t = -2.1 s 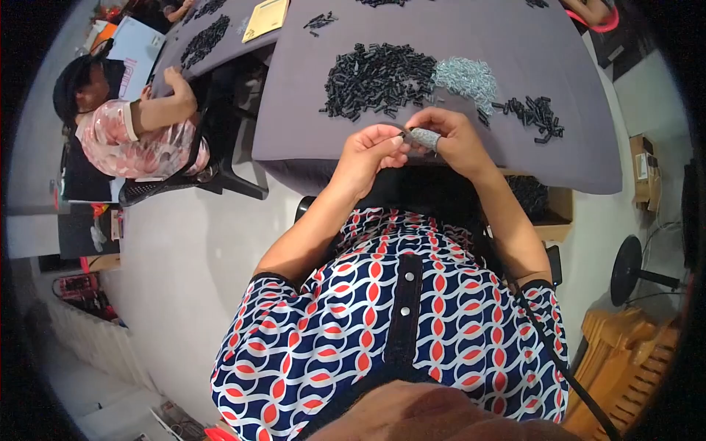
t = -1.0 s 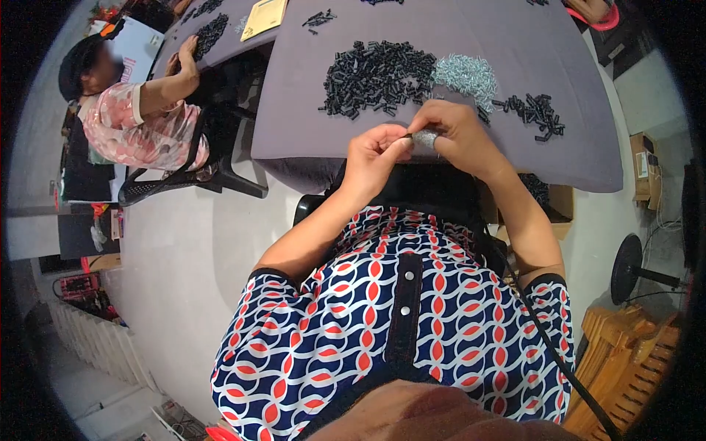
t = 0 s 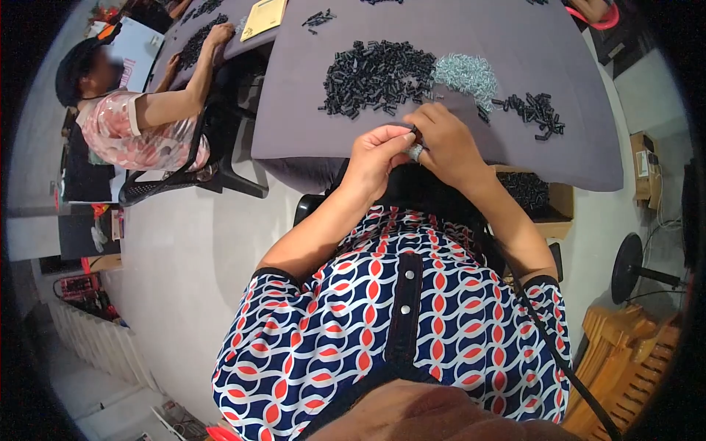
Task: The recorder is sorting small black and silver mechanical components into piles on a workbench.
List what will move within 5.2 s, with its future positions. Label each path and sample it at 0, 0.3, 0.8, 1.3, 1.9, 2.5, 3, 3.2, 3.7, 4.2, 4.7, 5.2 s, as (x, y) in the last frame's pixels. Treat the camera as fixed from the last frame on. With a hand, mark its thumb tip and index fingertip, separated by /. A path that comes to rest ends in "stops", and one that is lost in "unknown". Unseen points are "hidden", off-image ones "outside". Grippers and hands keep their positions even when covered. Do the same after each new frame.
small black plastic tube component: (416, 132) (412, 138) (401, 141) (402, 140) (403, 148) (420, 134) hidden hidden hidden hidden hidden hidden
small black plastic tube component: (483, 115) (483, 115) (483, 115) (483, 115) (483, 115) (483, 115) (483, 115) (483, 115) (480, 115) (453, 117) stops
left hand: (407, 135)/(412, 132) (400, 130)/(416, 138) (394, 135)/(405, 136) (393, 132)/(409, 135) (391, 138)/(409, 138) (396, 131)/(417, 134) (400, 112)/(400, 97) (428, 112)/(430, 101) (409, 116)/(413, 110) (397, 116)/(396, 111) (400, 113)/(401, 108) (405, 112)/(406, 106)
right hand: (415, 142)/(411, 119) (412, 148)/(409, 127) (397, 150)/(399, 133) (405, 151)/(397, 120) (404, 161)/(398, 133) (421, 145)/(420, 121) (516, 121)/(515, 96) (516, 119)/(518, 97) (489, 134)/(484, 118) (455, 124)/(446, 109) (429, 105)/(422, 94) (471, 110)/(467, 97)

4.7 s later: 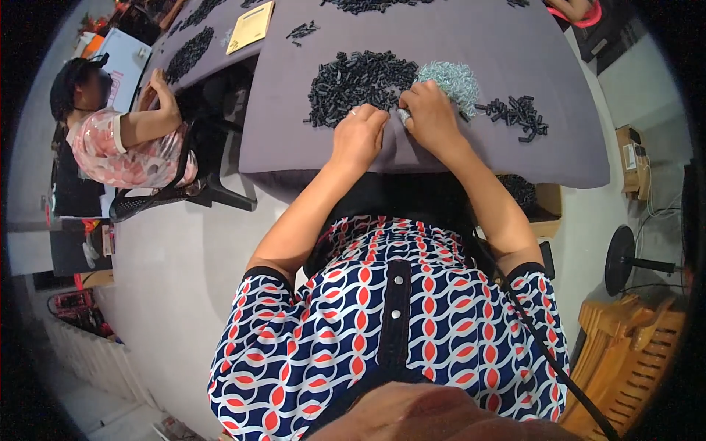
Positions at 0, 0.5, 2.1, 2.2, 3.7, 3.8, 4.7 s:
small black plastic tube component: (438, 128) (439, 130) (419, 160) (449, 141) hidden hidden hidden
left hand: (384, 124)/(384, 118) (389, 123)/(390, 117) (408, 165)/(408, 163) (403, 152)/(400, 149) (392, 134)/(385, 133) stops
right hand: (412, 114)/(405, 103) (454, 117)/(450, 104) (427, 169)/(424, 150) (456, 150)/(455, 131) (495, 118)/(489, 101) (495, 114)/(489, 101) (494, 107)/(489, 99)

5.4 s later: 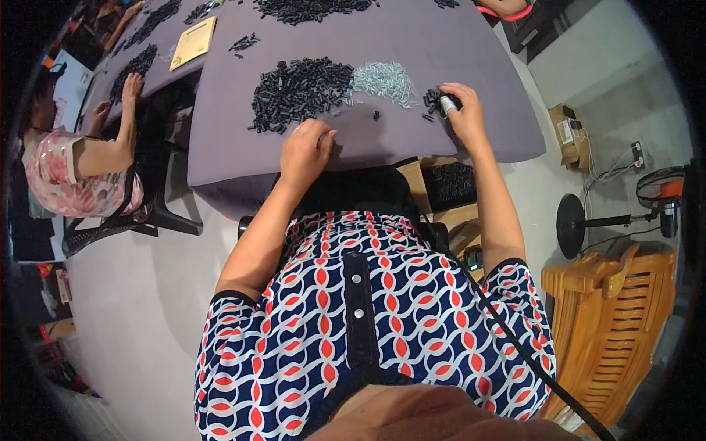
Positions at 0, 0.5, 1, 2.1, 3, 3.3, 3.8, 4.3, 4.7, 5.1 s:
small pile of assembled black components: (443, 103) (452, 104) (462, 102) stops
short black plastic sleeve: hidden hidden hidden hidden (339, 116) (340, 113) (322, 117) (320, 133) (328, 136) (334, 128)
left hand: (331, 134)/(325, 132) (331, 134)/(324, 133) (331, 135)/(325, 134) (331, 113)/(331, 106) (325, 106)/(326, 100) (336, 115)/(338, 108) (318, 119)/(317, 114) (320, 138)/(316, 135) (328, 140)/(324, 134) (330, 133)/(332, 126)
right hand: (444, 102)/(441, 89) (433, 107)/(430, 92) (449, 99)/(449, 87) (407, 124)/(395, 109) (406, 125)/(396, 109) (406, 124)/(397, 109) (407, 122)/(397, 106) (353, 117)/(341, 104) (347, 110)/(330, 101) (352, 109)/(341, 102)

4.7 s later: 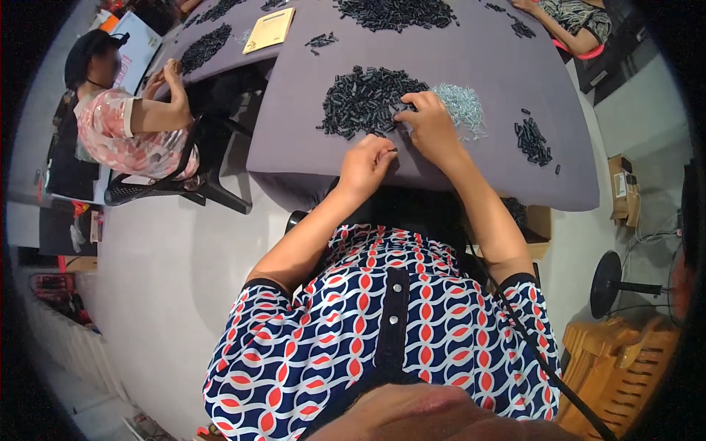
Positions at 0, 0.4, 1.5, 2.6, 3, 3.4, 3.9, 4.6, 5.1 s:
small black plastic piece: hidden hidden hidden (366, 88) (367, 90) (344, 67) (326, 36) hidden hidden
small black plastic tube component: hidden hidden hidden hidden hidden hidden hidden (362, 91) (374, 147)
left hand: (392, 153)/(389, 146) (396, 147)/(398, 140) (400, 110)/(398, 106) (365, 90)/(365, 89) (363, 88)/(368, 89) (341, 67)/(341, 67) (328, 42)/(321, 39) (364, 93)/(359, 88) (368, 139)/(373, 142)
right hand: (415, 126)/(400, 114) (420, 126)/(411, 117) (423, 149)/(418, 134) (425, 149)/(416, 131) (426, 150)/(417, 133) (426, 151)/(417, 133) (426, 154)/(418, 135) (430, 145)/(422, 128) (412, 150)/(405, 137)

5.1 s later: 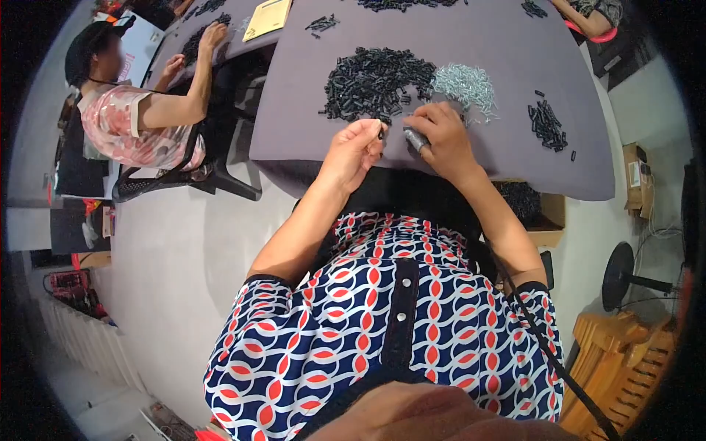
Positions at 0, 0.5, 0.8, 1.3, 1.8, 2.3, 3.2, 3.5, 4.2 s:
small black plastic tube component: (382, 131) (377, 124) (381, 123) (383, 125) (378, 128) (386, 135) (389, 134) (394, 139) (393, 162)
small silver spring: hidden hidden hidden hidden hidden hidden (419, 112) (394, 134) (393, 159)
left hand: (375, 123)/(381, 126) (368, 119)/(376, 120) (373, 121)/(377, 120) (374, 124)/(381, 125) (368, 130)/(376, 130) (378, 137)/(384, 134) (383, 135)/(389, 134) (386, 139)/(392, 138) (389, 162)/(397, 159)
right hand: (421, 133)/(413, 121) (434, 113)/(426, 103) (432, 130)/(421, 119) (425, 122)/(413, 110) (439, 131)/(420, 111) (436, 117)/(429, 103) (425, 120)/(421, 112) (401, 138)/(395, 132) (406, 163)/(395, 153)

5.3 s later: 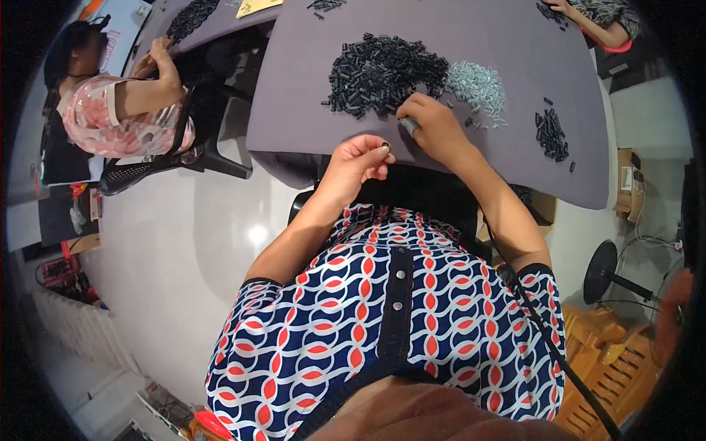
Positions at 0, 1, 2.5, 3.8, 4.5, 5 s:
small black plastic tube component: (386, 147) (398, 139) (404, 153) (402, 147) (433, 147) hidden
left hand: (382, 147)/(386, 147) (393, 141)/(397, 137) (393, 147)/(402, 148) (393, 143)/(407, 144) (410, 149)/(418, 147) (413, 133)/(416, 124)
right hand: (415, 124)/(401, 114) (410, 144)/(398, 134) (419, 148)/(409, 145) (397, 163)/(396, 135) (437, 153)/(436, 129) (517, 122)/(524, 100)

